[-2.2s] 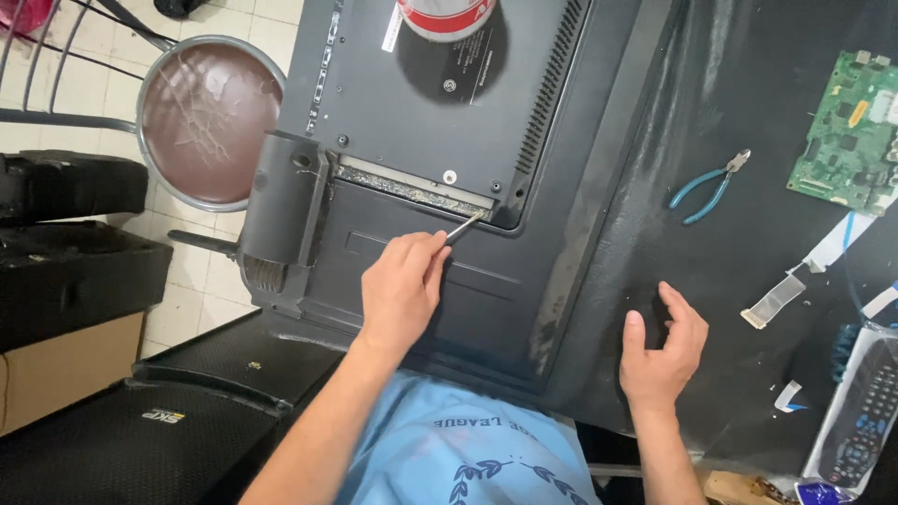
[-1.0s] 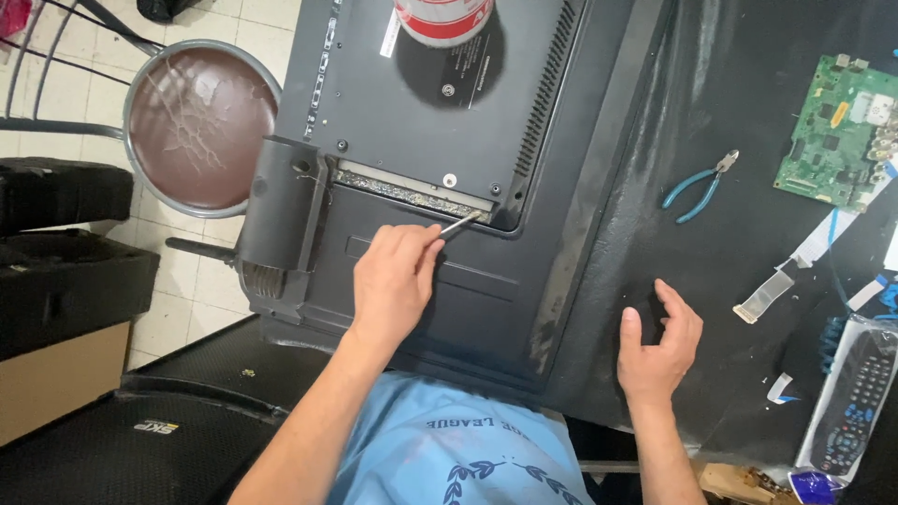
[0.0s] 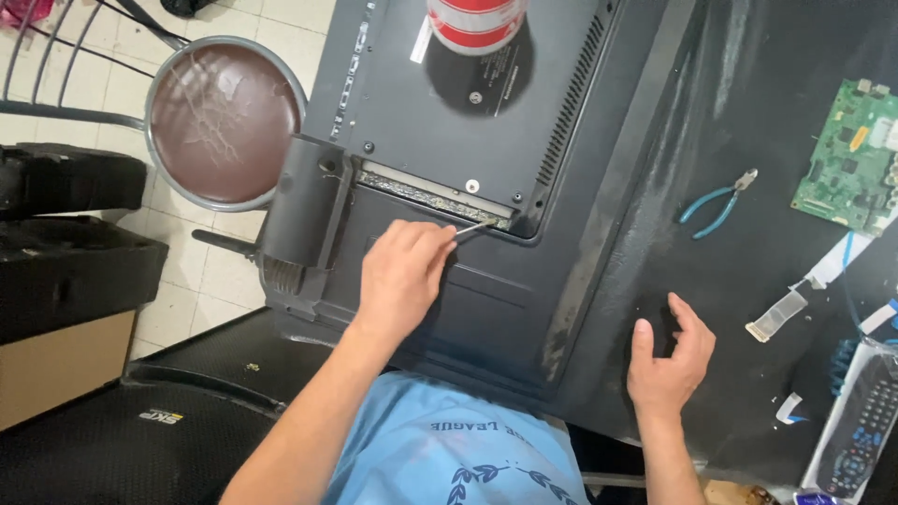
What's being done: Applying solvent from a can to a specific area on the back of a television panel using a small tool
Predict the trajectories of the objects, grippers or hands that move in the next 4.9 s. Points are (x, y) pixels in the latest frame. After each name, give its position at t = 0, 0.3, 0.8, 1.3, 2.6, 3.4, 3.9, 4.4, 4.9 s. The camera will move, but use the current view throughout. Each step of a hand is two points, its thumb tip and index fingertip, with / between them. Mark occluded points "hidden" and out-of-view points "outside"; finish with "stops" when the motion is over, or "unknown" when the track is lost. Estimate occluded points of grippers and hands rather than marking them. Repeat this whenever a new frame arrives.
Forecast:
yellow and black screwdriver: (455, 237) (394, 217) (385, 235) (410, 249) (402, 238) (424, 246) (402, 237) (366, 225) (372, 226)
left hand: (448, 243)/(449, 233) (390, 224)/(389, 216) (383, 244)/(377, 233) (400, 245)/(415, 254) (402, 247)/(401, 231) (429, 253)/(420, 241) (404, 243)/(398, 233) (369, 229)/(360, 222) (374, 231)/(368, 225)

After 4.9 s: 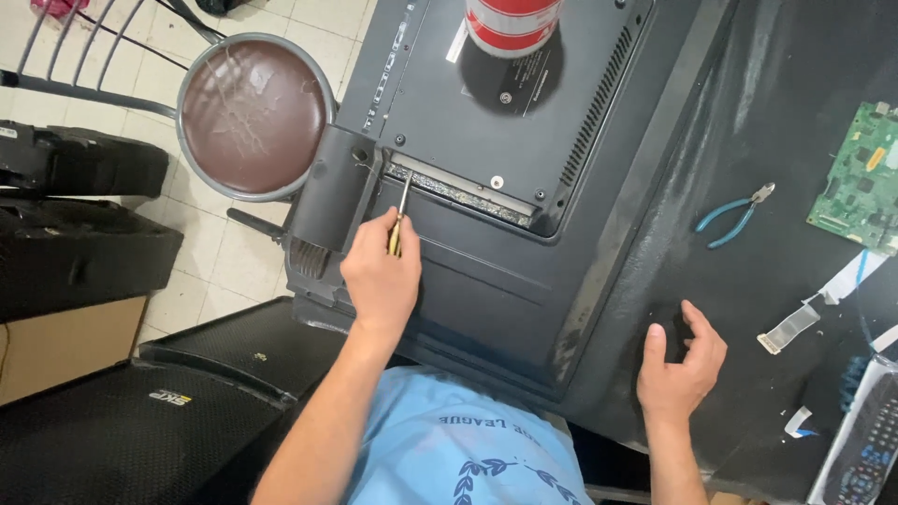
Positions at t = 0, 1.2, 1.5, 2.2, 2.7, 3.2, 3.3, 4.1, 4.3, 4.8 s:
yellow and black screwdriver: (398, 217) (425, 218) (428, 226) (449, 208) (436, 211) (417, 215) (434, 234) (456, 232) (461, 236) (434, 244)
left hand: (401, 222)/(395, 216) (422, 224)/(423, 213) (441, 234)/(424, 221) (452, 213)/(444, 205) (443, 215)/(421, 208) (421, 219)/(403, 215) (431, 236)/(426, 228) (463, 233)/(451, 243) (470, 239)/(456, 250) (440, 252)/(431, 245)

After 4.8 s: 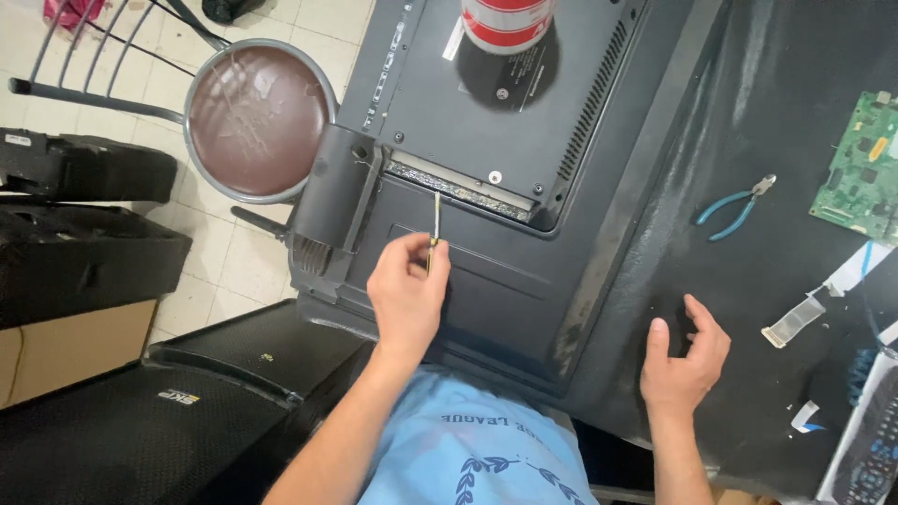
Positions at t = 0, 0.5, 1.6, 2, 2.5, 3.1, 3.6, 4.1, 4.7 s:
yellow and black screwdriver: (434, 241) (436, 259) (372, 231) (389, 217) (390, 218) (393, 238) (365, 216) (344, 210) (331, 202)
left hand: (439, 249)/(430, 243) (429, 261)/(441, 259) (374, 244)/(363, 230) (394, 227)/(382, 221) (397, 226)/(385, 221) (391, 244)/(389, 235) (359, 224)/(361, 212) (338, 220)/(341, 206) (328, 213)/(328, 198)
right hand: (662, 323)/(688, 300) (652, 328)/(673, 309) (660, 341)/(678, 332) (653, 335)/(672, 336) (641, 337)/(662, 335) (574, 314)/(576, 296) (427, 247)/(484, 219) (471, 225)/(476, 199) (494, 236)/(449, 201)

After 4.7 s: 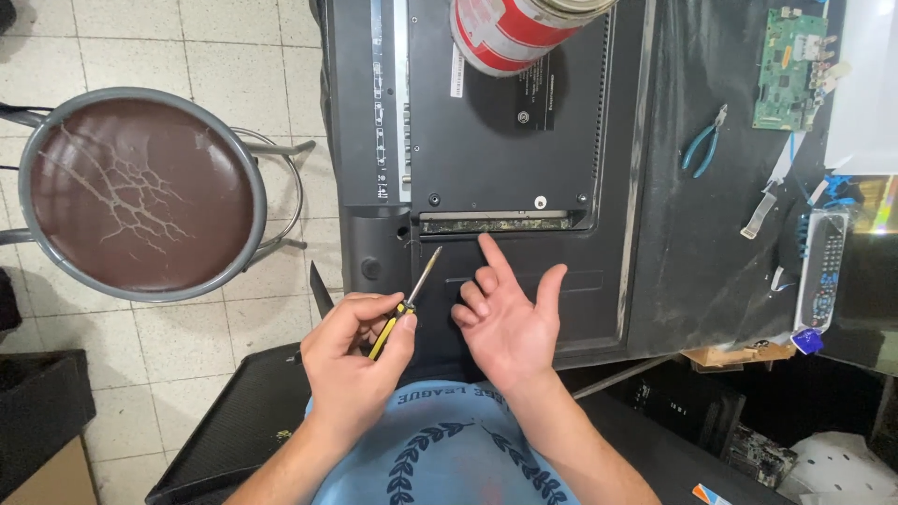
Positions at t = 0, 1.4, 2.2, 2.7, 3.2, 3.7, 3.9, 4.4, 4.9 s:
yellow and black screwdriver: (406, 306) (461, 318) (473, 301) (449, 296) (424, 292) (417, 283) (423, 281) (422, 274) (428, 280)
left hand: (408, 318)/(402, 304) (464, 327)/(452, 310) (476, 312)/(465, 299) (456, 309)/(443, 291) (430, 301)/(420, 287) (423, 293)/(413, 278) (426, 292)/(418, 277) (428, 287)/(419, 268) (433, 292)/(425, 274)
right hand: (564, 264)/(483, 235) (697, 383)/(667, 376) (674, 350)/(658, 345) (648, 323)/(653, 332) (469, 282)/(493, 236) (599, 310)/(536, 307) (710, 348)/(669, 342) (641, 376)/(633, 372) (634, 370)/(624, 384)

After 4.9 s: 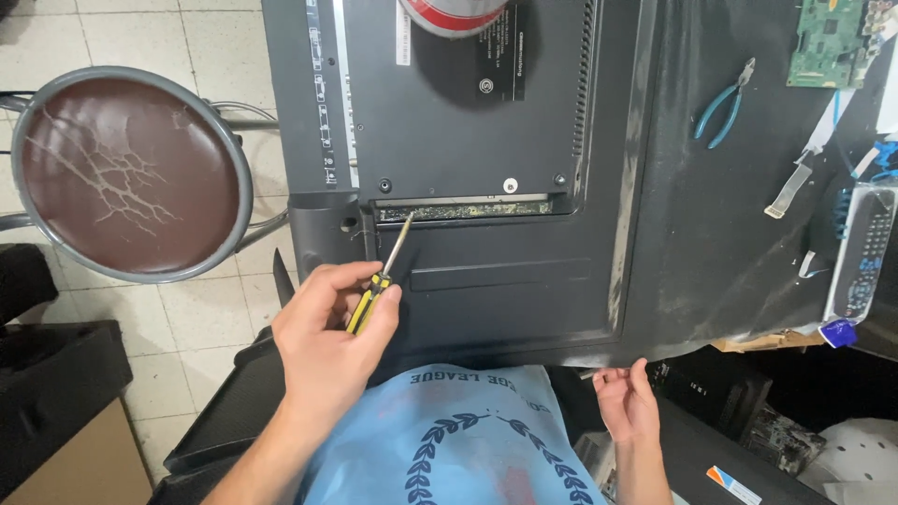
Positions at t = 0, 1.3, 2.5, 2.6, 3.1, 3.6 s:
yellow and black screwdriver: (382, 278) (725, 317) (717, 276) (738, 277) (801, 344) (752, 290)
left hand: (387, 290)/(378, 271) (729, 326)/(715, 316) (709, 280)/(700, 282) (728, 281)/(711, 294) (799, 354)/(784, 357) (746, 295)/(735, 304)
right hand: (641, 359)/(630, 374) (632, 387)/(615, 385) (644, 390)/(632, 385) (644, 393)/(630, 388) (614, 421)/(604, 419) (630, 411)/(618, 409)

